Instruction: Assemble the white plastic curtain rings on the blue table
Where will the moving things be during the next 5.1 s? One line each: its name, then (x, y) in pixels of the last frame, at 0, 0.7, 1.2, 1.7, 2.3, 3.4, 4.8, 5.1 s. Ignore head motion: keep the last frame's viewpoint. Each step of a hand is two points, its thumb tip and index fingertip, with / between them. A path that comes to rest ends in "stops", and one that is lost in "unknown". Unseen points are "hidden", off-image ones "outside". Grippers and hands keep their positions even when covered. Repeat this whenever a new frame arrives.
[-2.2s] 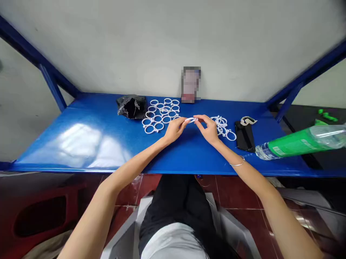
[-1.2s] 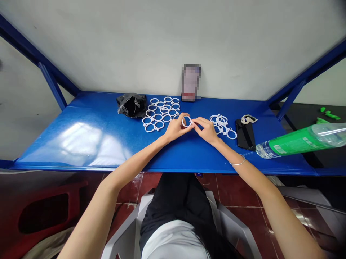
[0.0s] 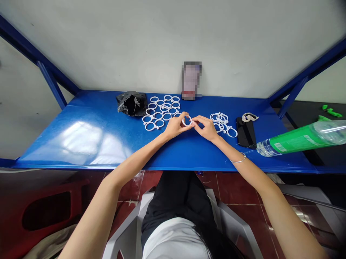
white plastic curtain ring: (187, 121) (188, 116) (191, 118) (193, 113) (183, 109) stops
white plastic curtain ring: hidden hidden hidden hidden hidden (206, 119) (190, 123) (190, 123)
left hand: (195, 124)/(189, 119) (192, 121)/(188, 111) (186, 120)/(188, 117) (185, 120)/(184, 123) (181, 118)/(181, 120) (188, 123)/(191, 120) (192, 118)/(187, 131) (192, 117)/(188, 131)
right hand: (193, 122)/(189, 123) (193, 120)/(193, 122) (195, 120)/(196, 124) (196, 115)/(196, 117) (195, 111)/(194, 108) (207, 123)/(203, 115) (193, 120)/(191, 120) (193, 121)/(190, 119)

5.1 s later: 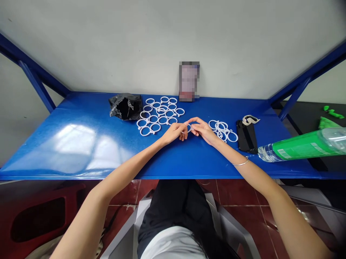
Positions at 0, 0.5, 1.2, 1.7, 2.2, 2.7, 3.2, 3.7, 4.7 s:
left hand: (190, 121)/(186, 136) (189, 117)/(184, 134) (187, 116)/(186, 126) (187, 117)/(189, 121) (193, 131)/(191, 121) (190, 128)/(190, 116) (190, 125)/(187, 115) (190, 125)/(187, 116) (191, 127)/(186, 120)

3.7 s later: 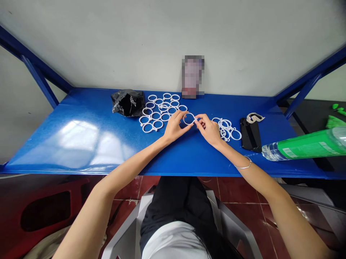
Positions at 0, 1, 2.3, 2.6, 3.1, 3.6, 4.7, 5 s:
white plastic curtain ring: (189, 119) (189, 120) (190, 121) (189, 121) (195, 124) (192, 129) (190, 126) (194, 125)
left hand: (193, 123)/(190, 113) (193, 124)/(189, 117) (194, 126)/(190, 117) (193, 125)/(191, 117) (193, 127)/(197, 118) (194, 136)/(195, 130) (191, 130)/(190, 134) (194, 128)/(194, 131)
right hand: (195, 121)/(194, 118) (196, 120)/(194, 120) (197, 121)/(196, 123) (195, 122)/(195, 123) (195, 124)/(194, 123) (193, 129)/(192, 127) (191, 126)/(186, 125) (196, 125)/(192, 121)

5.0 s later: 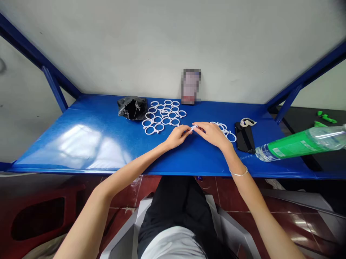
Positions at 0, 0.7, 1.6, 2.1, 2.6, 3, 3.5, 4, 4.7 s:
white plastic curtain ring: (193, 128) (190, 125) (186, 131) (187, 127) (187, 126) (187, 127) (186, 126) (186, 124) (185, 123)
left hand: (192, 130)/(192, 133) (187, 123)/(187, 128) (189, 127)/(190, 131) (190, 121)/(190, 128) (194, 127)/(191, 129) (196, 130)/(192, 129) (195, 127)/(190, 131) (191, 116)/(189, 127) (189, 110)/(188, 127)
right hand: (194, 128)/(191, 125) (204, 152)/(200, 153) (189, 124)/(189, 124) (190, 122)/(190, 124) (191, 121)/(192, 125) (191, 123)/(190, 125) (188, 120)/(191, 126) (188, 114)/(190, 127) (189, 118)/(194, 128)

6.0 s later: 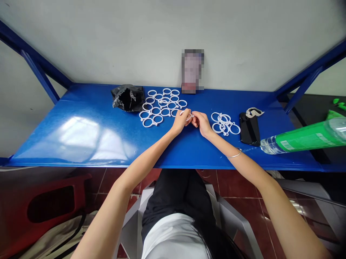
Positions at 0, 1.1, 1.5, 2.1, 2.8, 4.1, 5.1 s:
left hand: (192, 108)/(187, 121) (192, 110)/(187, 122) (191, 112)/(187, 122) (193, 111)/(188, 124) (195, 107)/(190, 122) (186, 100)/(189, 116) (187, 100)/(189, 110)
right hand: (191, 109)/(195, 122) (191, 113)/(195, 124) (192, 113)/(195, 123) (192, 114)/(195, 123) (192, 111)/(193, 121) (192, 109)/(192, 109) (189, 114)/(189, 114)

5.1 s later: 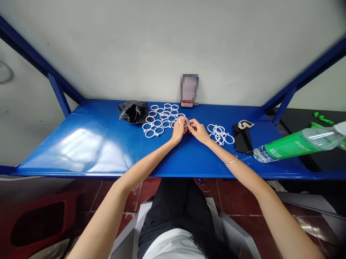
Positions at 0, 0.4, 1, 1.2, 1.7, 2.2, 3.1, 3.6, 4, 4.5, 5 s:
white plastic curtain ring: (184, 122) (184, 122) (185, 123) (186, 122) (185, 128) (189, 131) (186, 130) (186, 131) (187, 132) stops
left hand: (185, 114)/(187, 122) (185, 114)/(187, 122) (192, 120)/(188, 122) (193, 126)/(188, 122) (189, 133)/(188, 125) (193, 137)/(192, 127) (189, 131)/(189, 129) (189, 132)/(189, 131) (191, 132)/(191, 131) (197, 135)/(194, 127) (195, 135)/(193, 130)
right hand: (187, 126)/(187, 125) (188, 127)/(188, 126) (191, 126)/(190, 126) (192, 125)/(191, 125) (191, 129)/(192, 132) (192, 128)/(191, 131) (188, 129)/(187, 131) (188, 130)/(188, 132) (188, 129)/(189, 129) (190, 128)/(190, 126) (189, 130)/(191, 129)

